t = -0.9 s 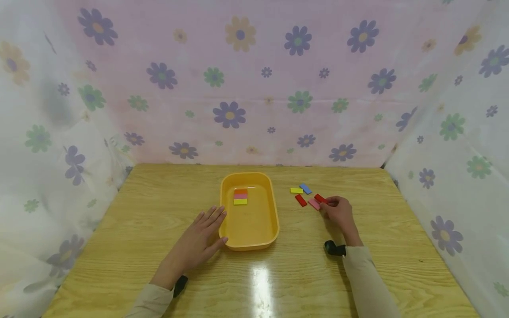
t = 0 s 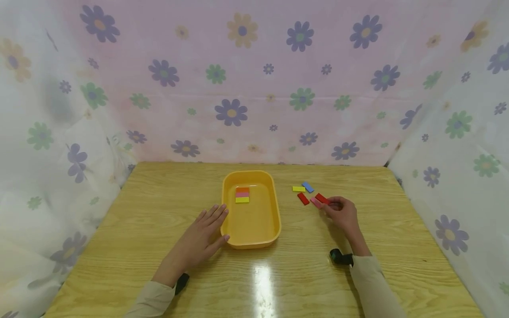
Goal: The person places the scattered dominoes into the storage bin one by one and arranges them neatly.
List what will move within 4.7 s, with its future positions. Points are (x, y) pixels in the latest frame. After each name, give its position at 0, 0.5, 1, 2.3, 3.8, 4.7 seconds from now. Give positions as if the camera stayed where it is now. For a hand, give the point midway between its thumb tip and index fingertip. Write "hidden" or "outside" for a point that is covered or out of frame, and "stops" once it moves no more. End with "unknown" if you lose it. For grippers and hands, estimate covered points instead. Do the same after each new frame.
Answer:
red domino: (322, 199) (316, 202) (300, 208) (261, 197) (239, 198) (243, 207)
right hand: (319, 203) (313, 205) (298, 211) (261, 199) (237, 201) (242, 211)

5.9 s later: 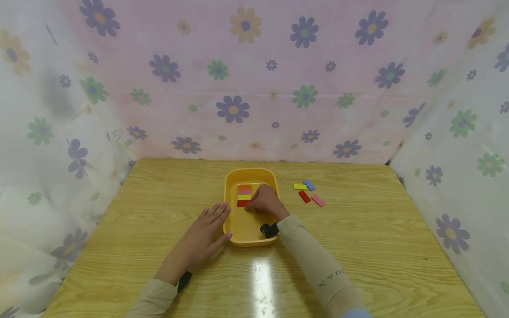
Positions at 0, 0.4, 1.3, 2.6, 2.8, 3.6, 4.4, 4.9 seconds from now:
pink domino: (318, 201) (318, 201) (318, 201) (318, 201) (319, 201) (319, 202) (313, 205) (279, 216)
right hand: (243, 209) (243, 209) (246, 206) (317, 201) (318, 203) (317, 205) (310, 209) (278, 218)

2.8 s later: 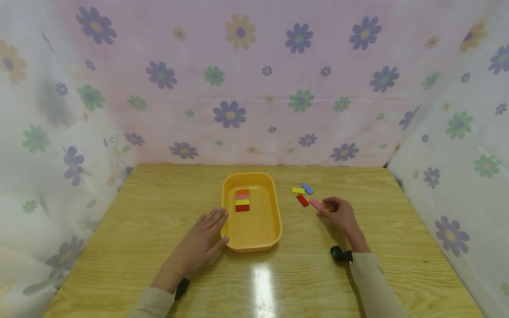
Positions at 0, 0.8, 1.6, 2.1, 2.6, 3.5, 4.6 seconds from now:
pink domino: (317, 204) (317, 205) (311, 209) (277, 220) (253, 212) (244, 201) (241, 217)
right hand: (316, 206) (315, 209) (308, 213) (275, 223) (251, 215) (242, 205) (241, 221)

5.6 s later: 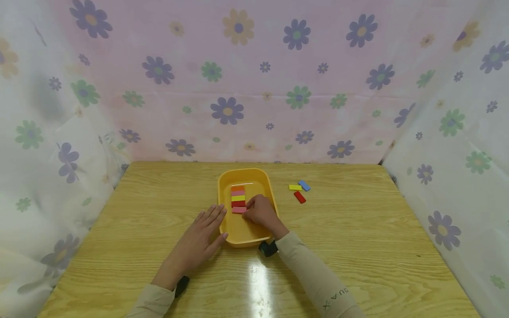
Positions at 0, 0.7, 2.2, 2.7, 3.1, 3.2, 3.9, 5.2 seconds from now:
right hand: (239, 213) (240, 212) (240, 214) (252, 200) (289, 194) (295, 196) (299, 204) (300, 200)

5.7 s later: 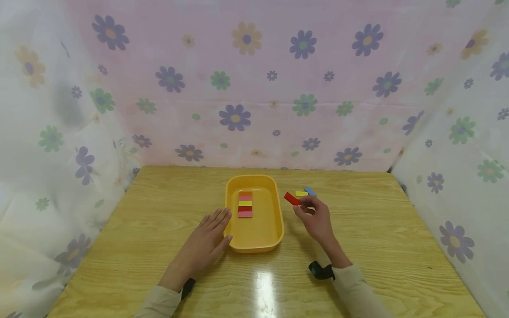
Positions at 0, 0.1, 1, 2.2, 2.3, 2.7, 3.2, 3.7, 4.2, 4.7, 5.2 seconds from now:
red domino: (292, 200) (287, 200) (251, 204) (243, 214) (244, 217) stops
right hand: (290, 205) (286, 206) (249, 209) (244, 217) (244, 218) (245, 223) stops

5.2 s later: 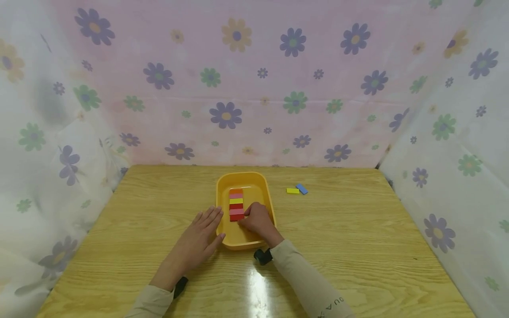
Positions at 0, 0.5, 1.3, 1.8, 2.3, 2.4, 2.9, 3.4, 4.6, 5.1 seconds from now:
blue domino: (302, 189) (302, 189) (302, 189) (302, 189) (302, 189) (302, 189) (303, 189) (307, 189) (293, 198) (286, 205)
right hand: (237, 220) (237, 220) (248, 209) (302, 199) (303, 193) (301, 193) (300, 192) (303, 191) (291, 201) (283, 209)

